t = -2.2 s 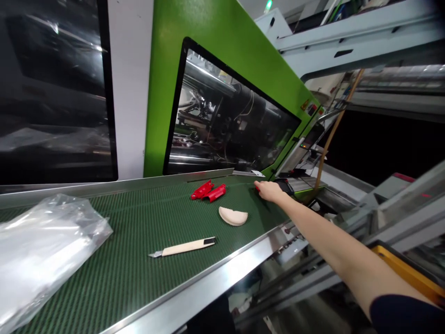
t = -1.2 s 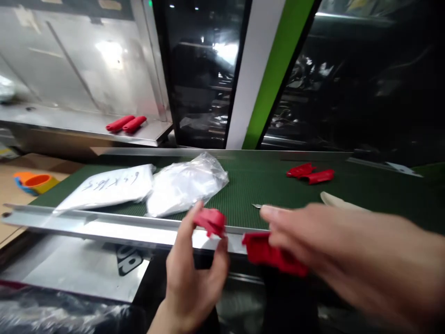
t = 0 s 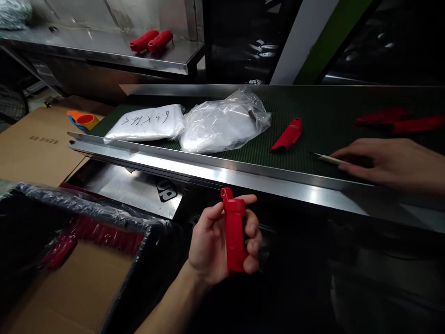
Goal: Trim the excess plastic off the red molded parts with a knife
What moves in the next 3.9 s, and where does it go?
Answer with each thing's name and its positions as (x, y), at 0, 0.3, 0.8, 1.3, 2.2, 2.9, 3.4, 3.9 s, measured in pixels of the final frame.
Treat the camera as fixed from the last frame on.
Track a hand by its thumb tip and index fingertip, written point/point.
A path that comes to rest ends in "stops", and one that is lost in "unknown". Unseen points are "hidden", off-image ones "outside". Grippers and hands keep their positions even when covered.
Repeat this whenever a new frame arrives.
red molded plastic shell: (234, 232) (252, 245) (289, 261) (282, 247) (274, 282) (276, 297) (277, 300) (269, 293)
cream-handled trimming knife: (335, 161) (336, 188) (338, 262) (320, 271) (307, 225) hidden hidden (281, 263)
left hand: (222, 201)/(256, 198) (237, 210)/(275, 206) (284, 235)/(294, 220) (278, 229)/(259, 215) (289, 251)/(277, 234) (270, 249)/(284, 249) (271, 252)/(284, 252) (252, 235)/(279, 242)

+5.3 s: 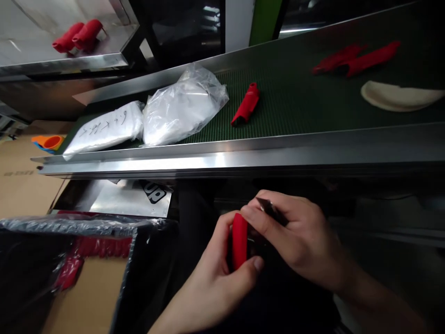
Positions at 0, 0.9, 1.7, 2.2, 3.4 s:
red molded plastic shell: (239, 243) (229, 251) (228, 261) (228, 265) (219, 309)
cream-handled trimming knife: (273, 212) (279, 214) (256, 224) (257, 231) (311, 209)
left hand: (264, 257)/(251, 217) (254, 250)/(236, 209) (240, 265)/(243, 217) (241, 280)/(250, 226) (219, 251)/(264, 273)
right hand: (246, 210)/(252, 226) (271, 227)/(252, 210) (280, 236)/(256, 221) (278, 235)/(257, 220) (288, 236)/(260, 237)

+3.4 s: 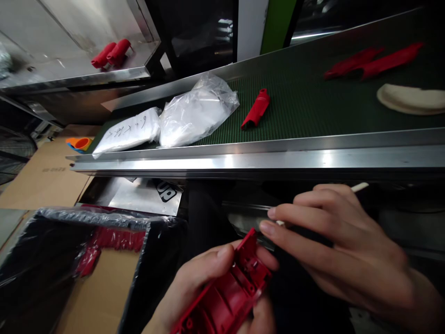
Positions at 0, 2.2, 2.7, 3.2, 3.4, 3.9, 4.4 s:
red molded plastic shell: (226, 295) (290, 91) (279, 112) stops
red molded plastic shell: (256, 109) hidden (263, 60) (254, 178) (250, 224) (237, 237) (227, 268)
cream-handled trimming knife: (316, 206) hidden hidden hidden (282, 275) (264, 214) (236, 211)
left hand: (227, 241)/(269, 264) (296, 91)/(284, 85) (270, 85)/(263, 73) (252, 227)/(243, 186) (225, 212)/(224, 198) (212, 218)/(216, 205) (217, 224)/(231, 233)

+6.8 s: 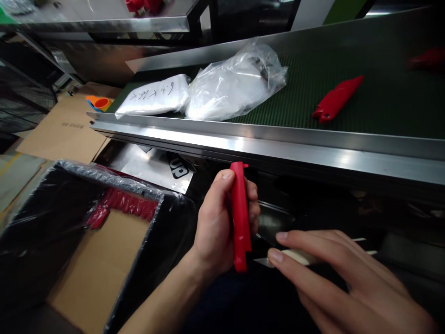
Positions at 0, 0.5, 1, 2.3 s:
red molded plastic shell: (240, 216) (260, 244) (265, 247) (274, 259)
cream-handled trimming knife: (299, 257) (334, 203) (345, 208) hidden
left hand: (232, 168)/(246, 187) (291, 222)/(271, 223) (291, 221)/(272, 223) (275, 227)/(304, 247)
right hand: (305, 269)/(271, 262) (320, 224)/(297, 201) (324, 227)/(299, 208) (324, 240)/(303, 219)

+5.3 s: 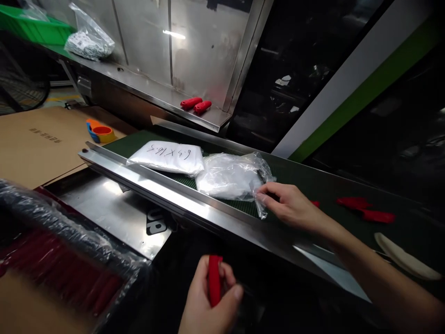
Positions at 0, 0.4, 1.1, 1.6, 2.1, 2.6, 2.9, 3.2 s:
red molded plastic shell: (215, 279) (222, 297) (237, 310) outside outside outside outside (251, 303)
small clear plastic bag: (261, 202) (248, 302) (262, 323) (257, 325) (253, 326) (253, 315) (243, 305) (230, 273)
left hand: (244, 280)/(231, 282) (246, 289)/(237, 289) (263, 318)/(246, 310) outside/(263, 284) (239, 300)/(234, 287) (248, 295)/(244, 302) (249, 313)/(248, 317) (240, 317)/(244, 321)
right hand: (259, 195)/(258, 202) (252, 275)/(256, 289) (271, 324)/outside (277, 333)/outside unknown

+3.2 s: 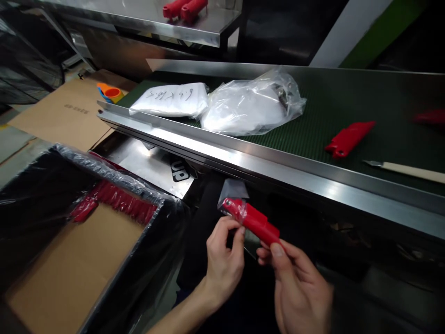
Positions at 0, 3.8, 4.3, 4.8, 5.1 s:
red molded plastic shell: (349, 138) hidden hidden (222, 223) (251, 241)
small clear plastic bag: hidden hidden (269, 142) (267, 236) (278, 233)
right hand: (277, 251)/(274, 240) (243, 115)/(247, 112) (266, 130)/(263, 147) (285, 231)/(279, 222) (298, 258)/(293, 261)

